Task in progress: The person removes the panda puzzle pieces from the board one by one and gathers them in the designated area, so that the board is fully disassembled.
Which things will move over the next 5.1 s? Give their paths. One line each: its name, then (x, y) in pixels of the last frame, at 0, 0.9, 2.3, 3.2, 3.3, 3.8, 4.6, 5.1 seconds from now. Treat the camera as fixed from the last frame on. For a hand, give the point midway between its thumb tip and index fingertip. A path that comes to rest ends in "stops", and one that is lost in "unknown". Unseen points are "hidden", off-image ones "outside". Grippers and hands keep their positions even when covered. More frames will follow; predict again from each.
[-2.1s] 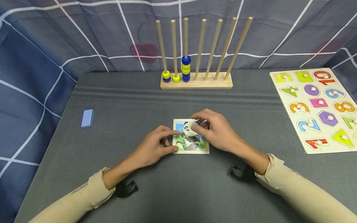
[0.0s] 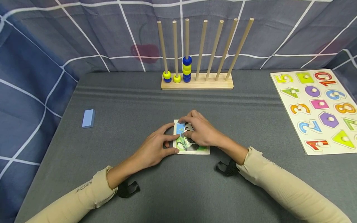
blue sky corner puzzle piece: (181, 127) (180, 127) (181, 127) (183, 125) (186, 124) (208, 123) (220, 123) (220, 124)
right hand: (179, 128) (179, 129) (180, 127) (184, 124) (186, 124) (209, 122) (220, 123) (219, 123)

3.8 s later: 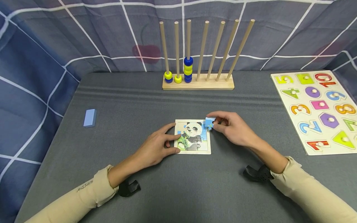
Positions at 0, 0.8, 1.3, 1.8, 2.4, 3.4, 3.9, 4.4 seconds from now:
blue sky corner puzzle piece: (209, 123) (221, 123) (221, 124) (221, 123) hidden (222, 123) stops
right hand: (210, 121) (220, 123) (220, 123) (220, 123) (203, 125) (188, 129) stops

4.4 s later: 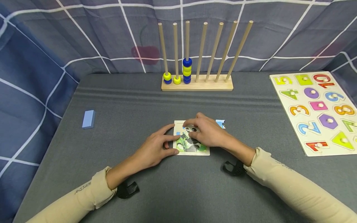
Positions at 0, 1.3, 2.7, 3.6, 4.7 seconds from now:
panda face puzzle piece: (190, 128) (191, 128) (192, 127) (220, 125) (233, 125)
right hand: (185, 131) (184, 132) (189, 128) (220, 126) (234, 125)

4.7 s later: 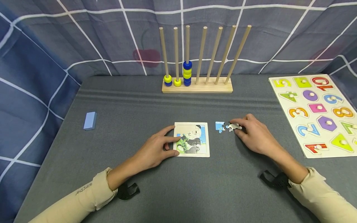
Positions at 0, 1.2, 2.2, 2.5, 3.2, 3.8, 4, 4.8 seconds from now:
panda ear and sky corner puzzle piece: (201, 129) (201, 129) (202, 131) (202, 131) (202, 130) (201, 130) (200, 130) (227, 127)
right hand: (233, 126) (227, 125) (196, 136) (196, 137) (197, 131) (198, 130) (199, 130) (228, 125)

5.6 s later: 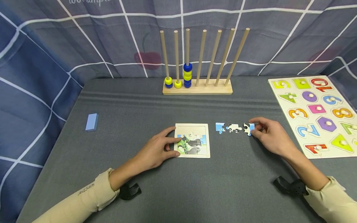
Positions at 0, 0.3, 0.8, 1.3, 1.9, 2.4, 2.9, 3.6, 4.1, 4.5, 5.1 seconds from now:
right hand: (251, 127) (250, 128) (249, 128) (249, 127) (228, 130) (193, 134) (185, 140) stops

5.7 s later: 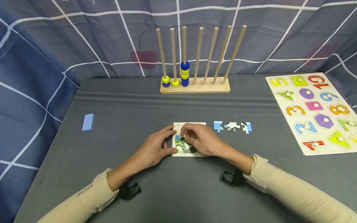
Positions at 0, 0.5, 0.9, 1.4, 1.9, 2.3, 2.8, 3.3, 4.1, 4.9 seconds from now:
green bamboo and sky puzzle piece: (181, 139) (182, 137) (195, 138) (213, 139) (219, 140) (219, 140) (220, 140) (220, 140) hidden hidden
right hand: (182, 138) (184, 136) (198, 138) (216, 141) (222, 139) (223, 139) (221, 141) (221, 140) (189, 138) (188, 140)

